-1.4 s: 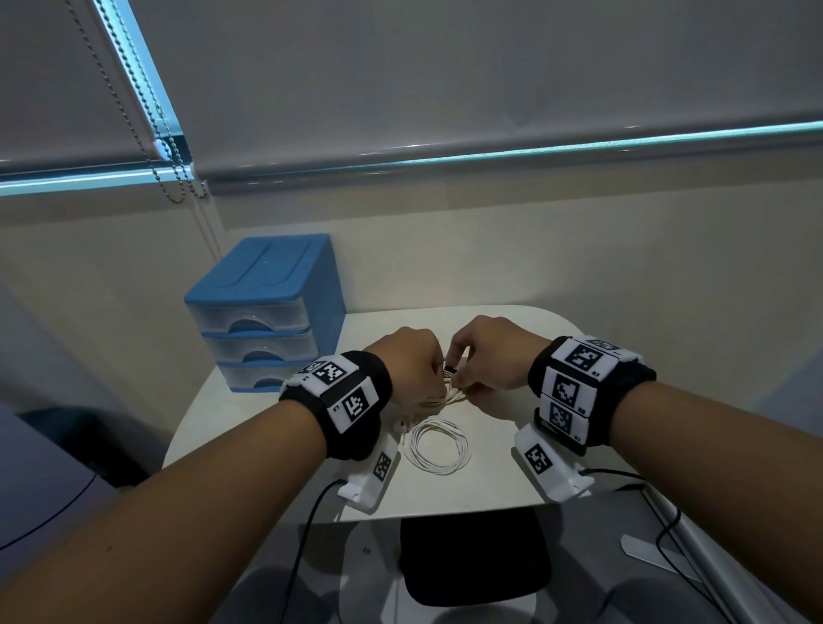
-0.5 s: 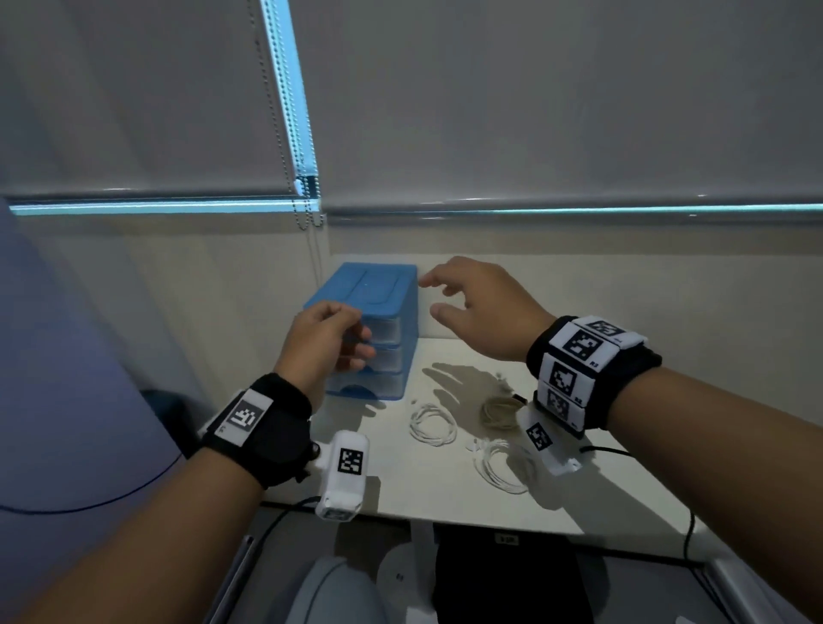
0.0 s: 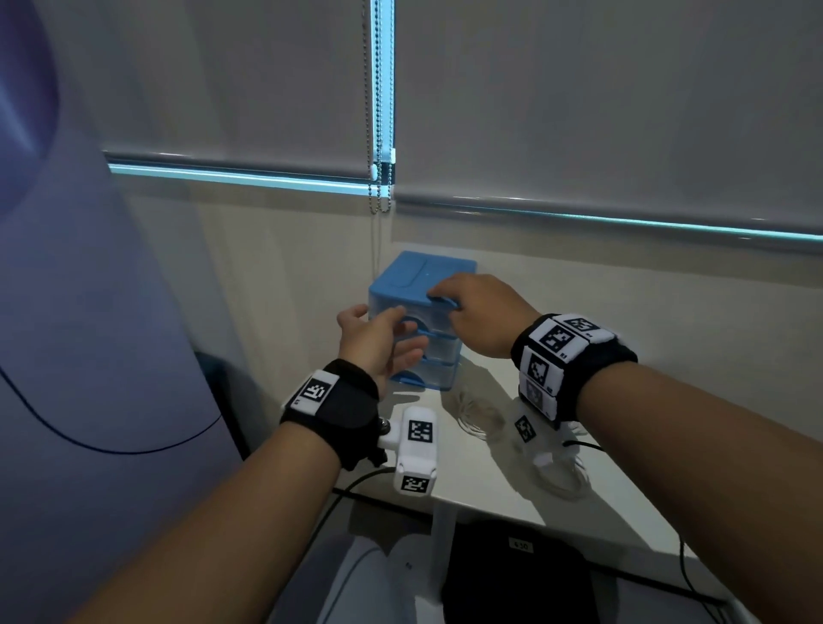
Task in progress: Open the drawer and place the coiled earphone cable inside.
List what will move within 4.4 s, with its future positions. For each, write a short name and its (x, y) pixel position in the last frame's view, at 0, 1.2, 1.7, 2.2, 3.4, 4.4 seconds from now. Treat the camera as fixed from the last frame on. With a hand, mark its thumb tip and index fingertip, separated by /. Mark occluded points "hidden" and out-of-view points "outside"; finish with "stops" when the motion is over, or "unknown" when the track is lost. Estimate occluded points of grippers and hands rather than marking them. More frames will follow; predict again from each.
clear plastic drawer: (417, 316) (398, 342) (397, 350) (398, 358) stops
beige coiled earphone cable: hidden hidden hidden hidden (561, 427) (584, 351)
left hand: (401, 307)/(370, 304) (373, 333)/(344, 339) (370, 346)/(341, 353) (339, 312)/(305, 314) (549, 421)/(537, 405) (580, 333)/(574, 328)
right hand: (456, 310)/(432, 293) (470, 305)/(433, 293) (471, 306)/(433, 292) (471, 300)/(435, 279) (573, 409)/(568, 409) (581, 346)/(593, 347)

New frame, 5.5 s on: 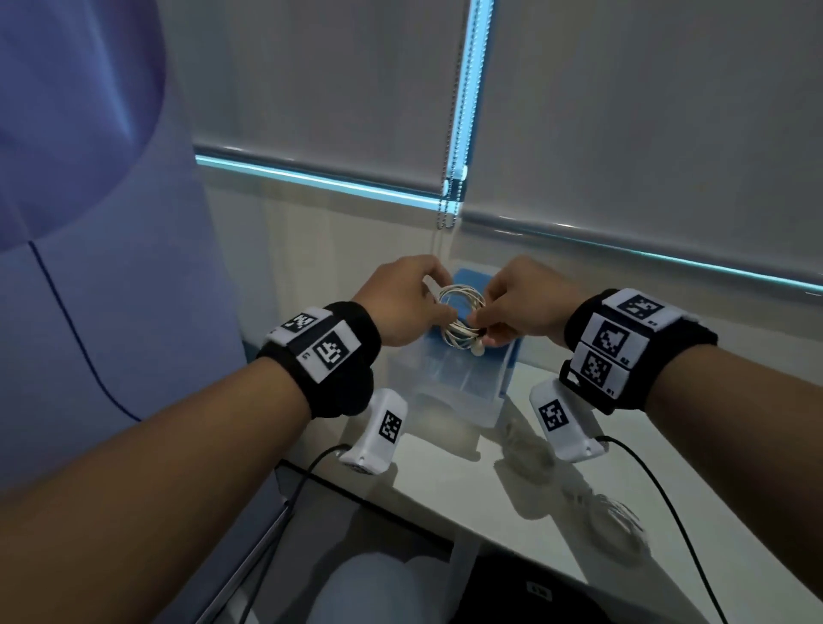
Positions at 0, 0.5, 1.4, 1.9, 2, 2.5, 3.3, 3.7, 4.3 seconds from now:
beige coiled earphone cable: (460, 316) (446, 351) (441, 347) (449, 346) (449, 345) (450, 338) (463, 340) (468, 342) (477, 346)
left hand: (455, 314)/(450, 291) (428, 331)/(442, 330) (430, 364)/(439, 342) (442, 355)/(456, 314) (441, 354)/(455, 310) (439, 348)/(456, 309) (442, 340)/(461, 295) (546, 318)/(550, 311) (620, 519)/(574, 499)
right hand: (470, 320)/(480, 324) (467, 354)/(475, 334) (461, 351)/(465, 356) (464, 363)/(466, 354) (463, 358)/(468, 356) (468, 347)/(471, 351) (493, 327)/(483, 331) (581, 360)/(589, 375) (617, 520)/(628, 511)

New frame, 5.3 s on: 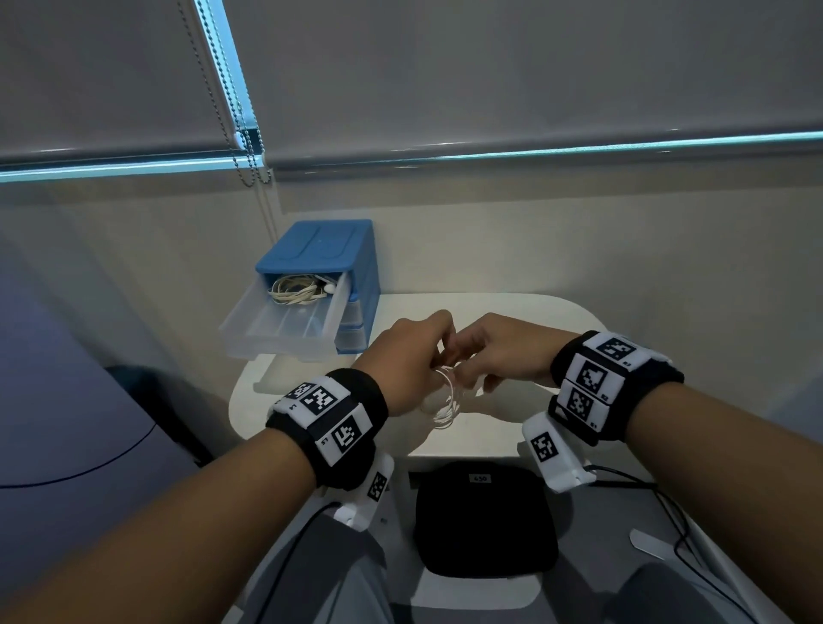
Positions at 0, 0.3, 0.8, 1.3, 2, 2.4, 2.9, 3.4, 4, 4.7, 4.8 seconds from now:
white coiled earphone cable: (445, 396) (443, 390) (446, 380) (428, 315) (261, 302) (269, 327) stops
left hand: (445, 375)/(448, 351) (449, 370)/(449, 343) (454, 356)/(455, 329) (426, 303)/(425, 272) (261, 291)/(257, 282) (265, 309)/(277, 308) (260, 314)/(268, 303) (259, 311)/(266, 303) (266, 267)/(266, 267) (407, 380)/(387, 370) (397, 374)/(373, 363)
right hand: (452, 378)/(443, 375) (436, 388)/(443, 382) (436, 368)/(444, 373) (441, 313)/(443, 316) (281, 300)/(295, 302) (285, 315)/(292, 315) (284, 313)/(293, 316) (291, 310)/(297, 312) (364, 259)/(369, 271) (398, 357)/(408, 352) (392, 362)/(403, 352)

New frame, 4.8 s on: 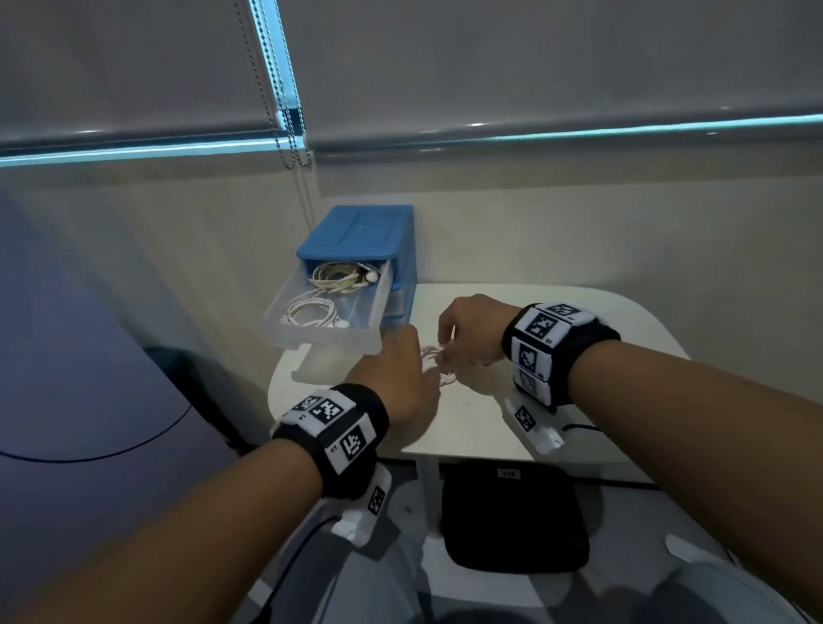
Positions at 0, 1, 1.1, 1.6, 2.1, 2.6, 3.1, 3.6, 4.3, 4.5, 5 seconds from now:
clear plastic drawer: (331, 308) (331, 308) (331, 308) (331, 308) (331, 308) (331, 308) (331, 308) (331, 308) (341, 300) (348, 291) (355, 274)
white coiled earphone cable: (437, 365) (479, 378) (485, 370) (451, 242) (323, 265) (324, 299) (323, 301) (296, 286) (296, 286) (296, 286) hidden
left hand: (441, 369)/(415, 357) (462, 358)/(463, 354) (473, 351)/(476, 345) (437, 225)/(434, 215) (333, 267)/(320, 257) (343, 306)/(330, 294) (344, 285)/(341, 304) (312, 254)/(325, 245) (315, 317)/(303, 245) (321, 301)/(309, 241) (326, 272)/(321, 240)
right hand: (435, 357)/(446, 346) (476, 380)/(473, 368) (486, 366)/(485, 366) (460, 238)/(457, 229) (348, 253)/(350, 252) (351, 288)/(352, 286) (372, 269)/(359, 279) (358, 262)/(350, 256) (360, 322)/(388, 237) (362, 310)/(388, 233) (378, 279)/(391, 224)

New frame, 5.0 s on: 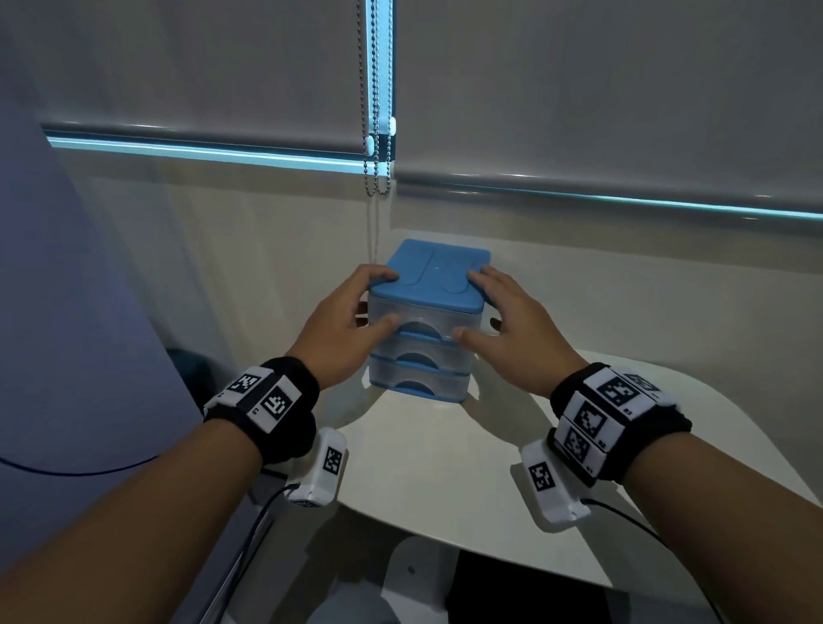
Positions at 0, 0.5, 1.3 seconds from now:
left hand: (397, 314)/(397, 279) (398, 311)/(396, 279) (405, 299)/(401, 282)
right hand: (453, 330)/(472, 270) (453, 328)/(470, 271) (475, 323)/(472, 271)

